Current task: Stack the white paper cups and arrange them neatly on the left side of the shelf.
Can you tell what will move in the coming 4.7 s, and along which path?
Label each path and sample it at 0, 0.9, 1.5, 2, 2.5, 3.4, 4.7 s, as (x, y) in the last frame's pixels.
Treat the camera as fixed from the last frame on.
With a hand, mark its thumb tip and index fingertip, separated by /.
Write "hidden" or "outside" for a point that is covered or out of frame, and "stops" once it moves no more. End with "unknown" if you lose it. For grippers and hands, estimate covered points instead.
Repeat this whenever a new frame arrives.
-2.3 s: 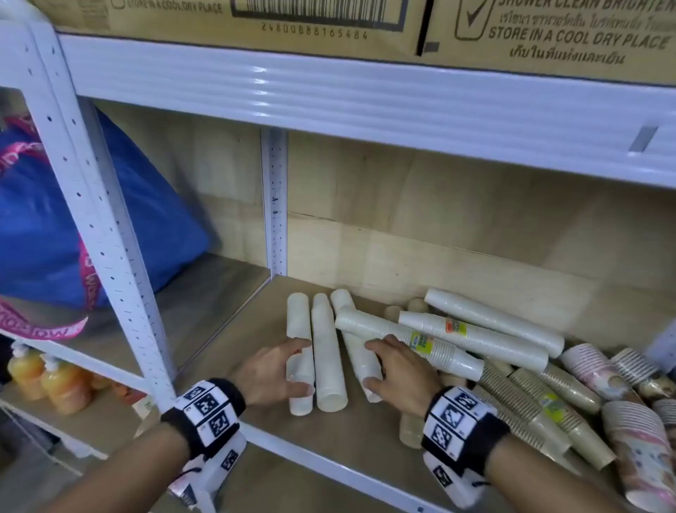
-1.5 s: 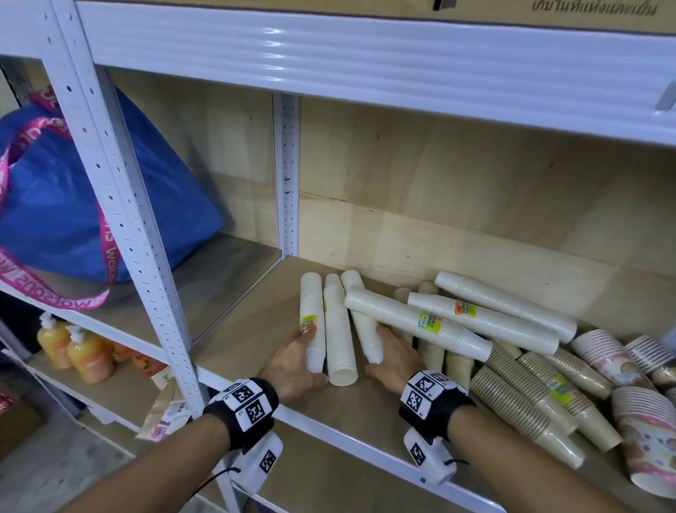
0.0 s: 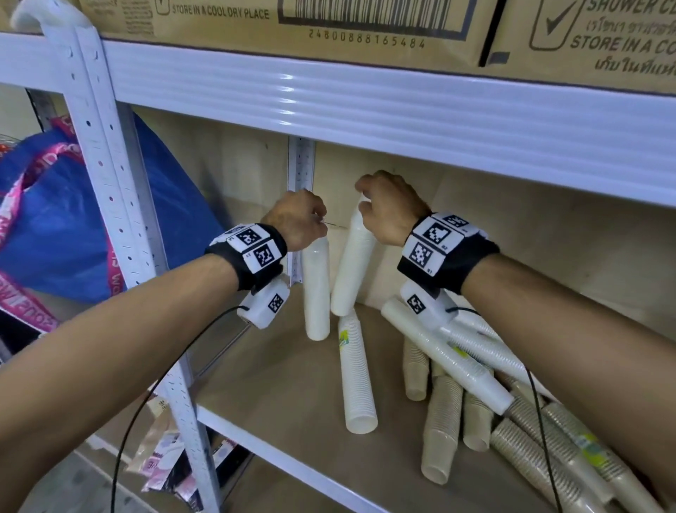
white paper cup stack: (316, 286) (302, 279) (302, 278) (302, 279) (303, 279) (304, 279) (309, 280)
white paper cup stack: (353, 261) (328, 278) (327, 276) (328, 275) (328, 275) (330, 277) (339, 285)
left hand: (324, 222)/(325, 210) (316, 225)/(316, 213) (315, 225)/(317, 213) (317, 226)/(313, 212) (317, 226)/(314, 213) (317, 229)/(311, 218) (367, 371)/(341, 344)
right hand: (369, 200)/(366, 197) (338, 232)/(336, 227) (332, 230)/(327, 224) (331, 228)/(329, 219) (330, 229)/(333, 222) (330, 232)/(330, 215) (459, 377)/(461, 340)

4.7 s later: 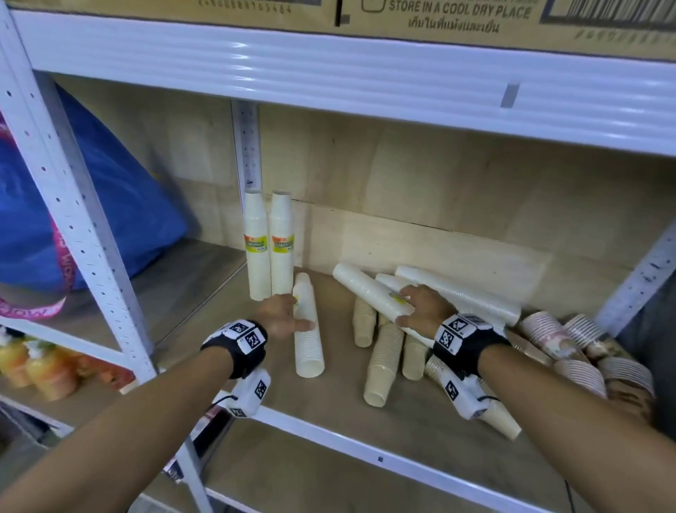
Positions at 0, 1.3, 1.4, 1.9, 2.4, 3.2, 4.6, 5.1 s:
white paper cup stack: (306, 326) (308, 308) (308, 290) (307, 260) (303, 270) stops
white paper cup stack: (386, 301) (381, 282) (375, 276) (332, 275) (325, 273) (323, 273) (328, 271) (332, 270)
left hand: (316, 322)/(294, 304) (311, 327)/(300, 294) (308, 316)/(298, 283) (307, 303)/(297, 267) (308, 311)/(295, 277) (313, 216)/(318, 195) (318, 222)/(319, 207) (320, 221)/(318, 211)
right hand: (396, 320)/(399, 290) (403, 280)/(406, 257) (395, 265)/(397, 243) (335, 240)/(332, 214) (326, 231)/(327, 207) (323, 218)/(339, 214) (330, 221)/(334, 211) (328, 222)/(338, 219)

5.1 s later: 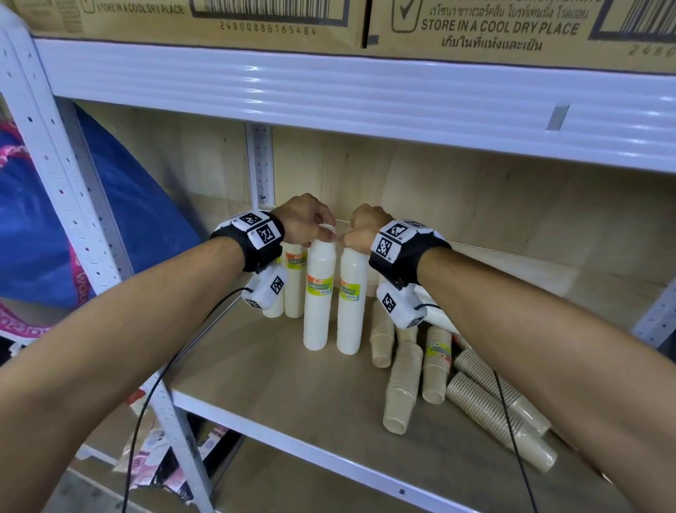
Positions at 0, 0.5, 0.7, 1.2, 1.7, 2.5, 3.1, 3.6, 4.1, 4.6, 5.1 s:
white paper cup stack: (319, 289) (318, 290) (318, 289) (291, 280) (254, 277) (258, 287) stops
white paper cup stack: (352, 293) (346, 293) (344, 293) (321, 283) (285, 280) (282, 277) (290, 272) stops
left hand: (335, 238)/(333, 227) (331, 238)/(331, 228) (331, 240)/(331, 229) (299, 226)/(302, 216) (258, 227)/(266, 217) (270, 202)/(270, 191) (376, 203)/(380, 194) (430, 278)/(436, 265) (408, 311)/(418, 294) (399, 309)/(412, 295) (403, 298)/(412, 286)
right hand: (344, 239)/(354, 236) (344, 237)/(351, 234) (342, 239)/(347, 233) (322, 232)/(327, 219) (281, 233)/(288, 220) (284, 227)/(290, 211) (410, 229)/(414, 220) (501, 285)/(504, 277) (503, 314)/(503, 293) (499, 322)/(496, 307) (500, 322)/(498, 306)

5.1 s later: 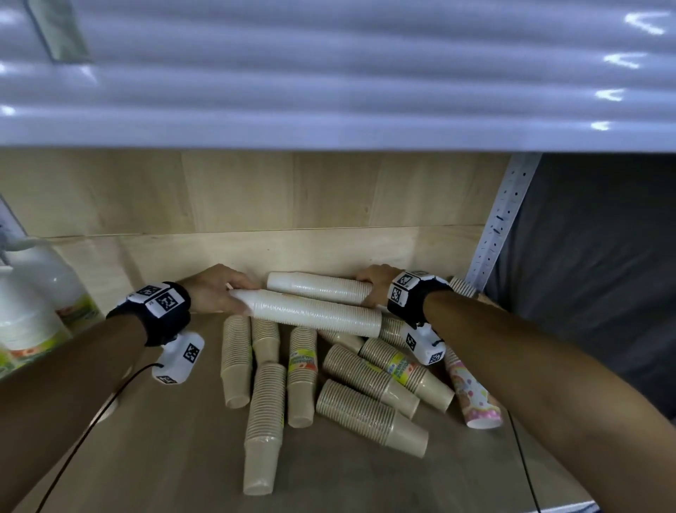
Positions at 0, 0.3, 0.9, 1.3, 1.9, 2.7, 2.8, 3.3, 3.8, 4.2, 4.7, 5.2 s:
white paper cup stack: (306, 312) (304, 290) (168, 278) (101, 323) (99, 364) (98, 373) (97, 372) (95, 376) (90, 378) (91, 376) (100, 373) (102, 374)
white paper cup stack: (322, 288) (324, 264) (259, 242) (175, 285) (161, 336) (135, 362) (137, 361) (142, 361) (141, 361) (144, 362) stops
left hand: (249, 314)/(259, 294) (250, 266)/(259, 247) (142, 200)/(150, 165) (85, 248)/(92, 214) (91, 304)/(97, 268) (77, 298)/(94, 270) (78, 298)/(93, 271) (90, 288)/(88, 269) (88, 286)/(86, 274) (81, 291)/(85, 266) (80, 294)/(91, 261) (91, 295)/(101, 273)
right hand: (360, 304)/(357, 285) (364, 293)/(362, 264) (275, 293)/(281, 258) (183, 341)/(193, 300) (163, 394)/(173, 346) (89, 297)/(133, 270) (98, 293)/(131, 271) (113, 287)/(123, 272) (110, 289)/(120, 266) (109, 289)/(117, 264) (114, 290)/(121, 276) (117, 292)/(126, 279)

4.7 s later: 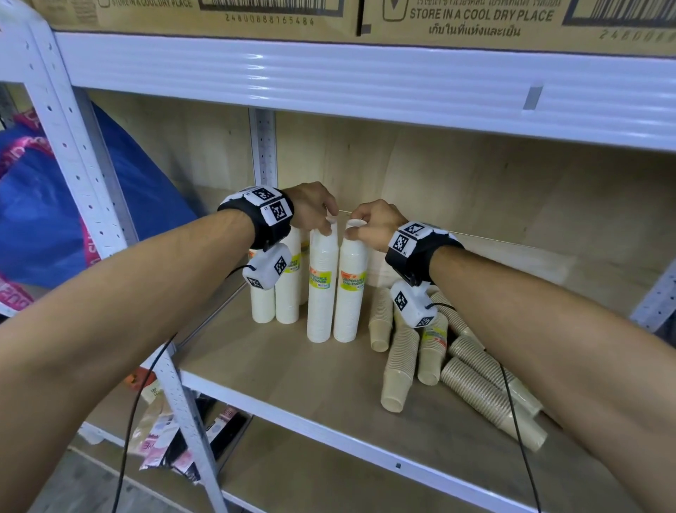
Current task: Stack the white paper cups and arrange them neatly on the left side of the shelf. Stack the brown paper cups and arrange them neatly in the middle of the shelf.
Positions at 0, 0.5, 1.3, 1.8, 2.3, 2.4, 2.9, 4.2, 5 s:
white paper cup stack: (322, 281) (324, 282) (259, 278) (246, 280) (245, 271) stops
white paper cup stack: (351, 282) (351, 283) (288, 282) (275, 283) (272, 282) (273, 270) stops
brown paper cup stack: (400, 368) (400, 368) (400, 368) (400, 368) (400, 368) (400, 368) (400, 368) (396, 366) (385, 358)
left hand: (330, 229)/(334, 214) (336, 231)/(339, 222) (266, 227)/(272, 217) (248, 230)/(254, 222) (265, 197)/(267, 185) (279, 192)/(281, 180) (365, 240)/(364, 228) (389, 345)/(380, 310) (360, 333)/(369, 308)
right hand: (347, 233)/(349, 226) (348, 234)/(351, 229) (278, 231)/(291, 220) (262, 234)/(275, 219) (279, 233)/(290, 213) (297, 237)/(305, 218) (381, 288)/(383, 264) (400, 396)/(388, 359) (384, 385)/(369, 358)

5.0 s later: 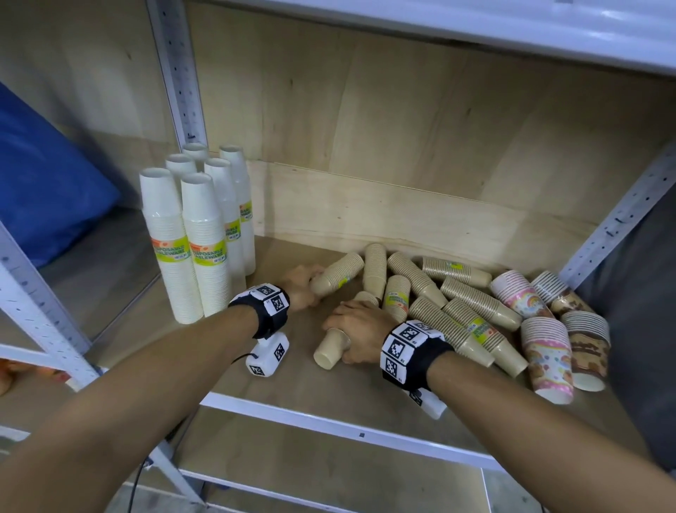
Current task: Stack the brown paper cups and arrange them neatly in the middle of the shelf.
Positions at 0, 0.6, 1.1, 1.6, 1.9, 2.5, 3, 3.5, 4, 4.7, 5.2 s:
brown paper cup stack: (337, 275) (315, 260) (291, 238) (290, 243) stops
brown paper cup stack: (344, 331) (341, 280) (329, 242) (318, 244) stops
brown paper cup stack: (396, 299) (396, 299) (396, 299) (396, 299) (396, 299) (396, 299) (396, 299) (396, 299) (401, 315) (400, 308) (388, 301)
brown paper cup stack: (451, 363) (451, 363) (451, 363) (451, 363) (451, 363) (451, 363) (451, 363) (451, 363) (446, 361) (439, 339) (424, 319)
left hand: (316, 302)/(325, 274) (314, 241)/(317, 227) (296, 215)/(300, 201) (294, 220)/(298, 208) (291, 218)/(299, 215) (325, 200)/(328, 180) (397, 270)/(397, 247) (406, 333)/(397, 300) (404, 346)/(392, 304) (386, 306)/(380, 286) (383, 266)/(385, 254)
right hand: (344, 357)/(327, 329) (333, 279)/(338, 258) (328, 239)/(331, 218) (320, 238)/(320, 218) (320, 234)/(320, 216) (349, 233)/(353, 204) (424, 277)/(428, 257) (445, 351)/(455, 332) (446, 385)/(455, 351) (454, 350)/(459, 320) (430, 300)/(432, 281)

